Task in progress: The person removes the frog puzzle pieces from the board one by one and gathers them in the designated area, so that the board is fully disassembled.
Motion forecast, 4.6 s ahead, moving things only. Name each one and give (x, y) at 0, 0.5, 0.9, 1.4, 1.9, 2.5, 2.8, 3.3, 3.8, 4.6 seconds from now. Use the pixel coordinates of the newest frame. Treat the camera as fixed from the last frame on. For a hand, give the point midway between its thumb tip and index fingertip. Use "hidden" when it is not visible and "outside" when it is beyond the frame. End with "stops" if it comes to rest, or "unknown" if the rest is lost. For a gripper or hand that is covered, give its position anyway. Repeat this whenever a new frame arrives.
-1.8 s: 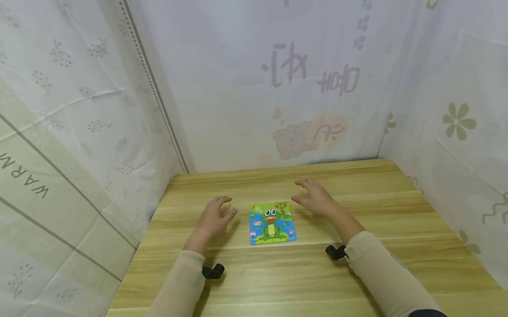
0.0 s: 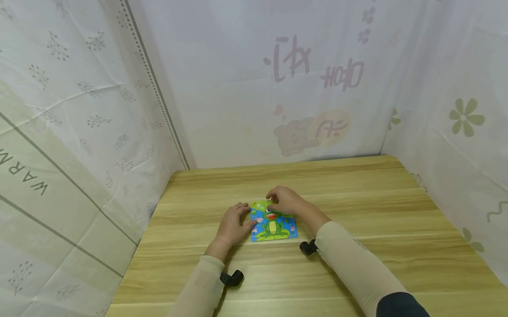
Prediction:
green and blue puzzle piece: (258, 209) (258, 209) (258, 209) (258, 209) (259, 209) (258, 208) (258, 209) (258, 208) (260, 208) (278, 201)
right hand: (261, 206) (258, 210) (257, 211) (257, 212) (257, 211) (258, 207) (258, 207) (257, 207) (259, 206) (276, 200)

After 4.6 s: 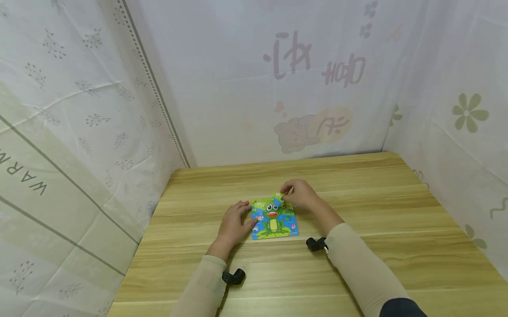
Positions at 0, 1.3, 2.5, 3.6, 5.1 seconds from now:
green and blue puzzle piece: (279, 199) (306, 205) (310, 205) (309, 206) hidden
right hand: (277, 198) (305, 201) (309, 201) (304, 198) (270, 208)

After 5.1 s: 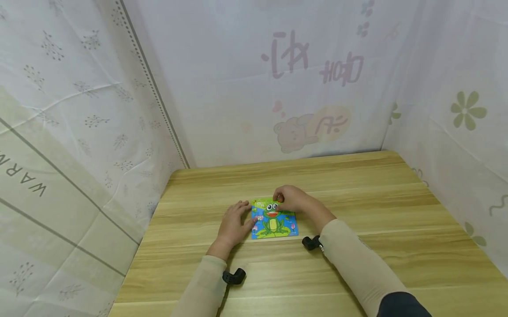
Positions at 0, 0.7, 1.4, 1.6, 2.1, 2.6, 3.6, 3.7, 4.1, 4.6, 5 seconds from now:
puzzle piece with frog eyes: (271, 206) (271, 206) (271, 206) (272, 205) (272, 206) (272, 205) (274, 204) (274, 204) (275, 203) (278, 203) (283, 203)
right hand: (269, 207) (269, 209) (269, 208) (269, 208) (271, 206) (271, 205) (273, 203) (273, 203) (274, 203) (278, 203) (283, 203)

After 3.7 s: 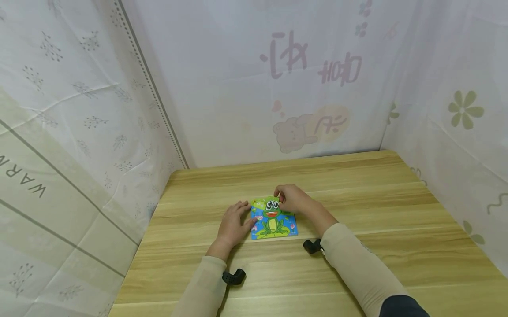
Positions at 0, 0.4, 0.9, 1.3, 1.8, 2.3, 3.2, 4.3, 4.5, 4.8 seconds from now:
puzzle piece with frog eyes: (274, 203) (275, 203) (278, 203) (283, 203) (290, 202) (299, 197) (313, 192) (329, 201) stops
right hand: (273, 203) (274, 203) (277, 203) (282, 203) (290, 202) (299, 197) (314, 193) (330, 200) stops

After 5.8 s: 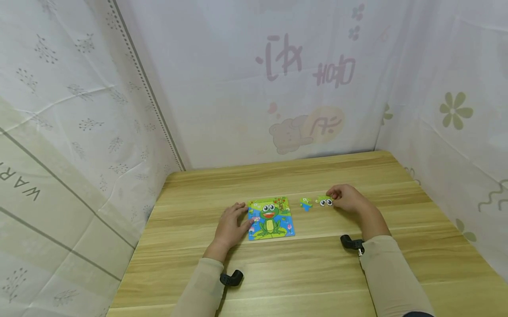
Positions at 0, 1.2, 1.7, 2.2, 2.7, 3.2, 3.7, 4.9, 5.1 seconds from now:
right hand: (327, 201) (312, 194) (297, 198) (282, 202) (277, 207) stops

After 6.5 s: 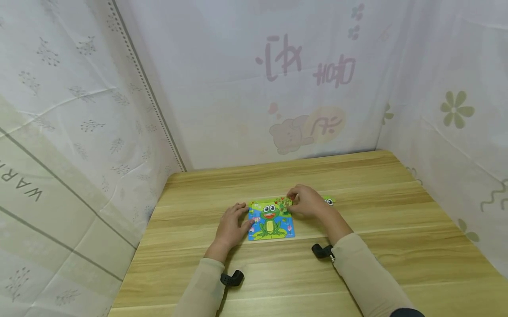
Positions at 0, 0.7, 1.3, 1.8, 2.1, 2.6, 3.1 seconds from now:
green puzzle piece with red flowers: (286, 203) (302, 198) (316, 192) (329, 192) (334, 195) (342, 200) (344, 201)
right hand: (282, 205) (298, 199) (313, 193) (326, 194) (332, 197) (340, 200) (342, 202)

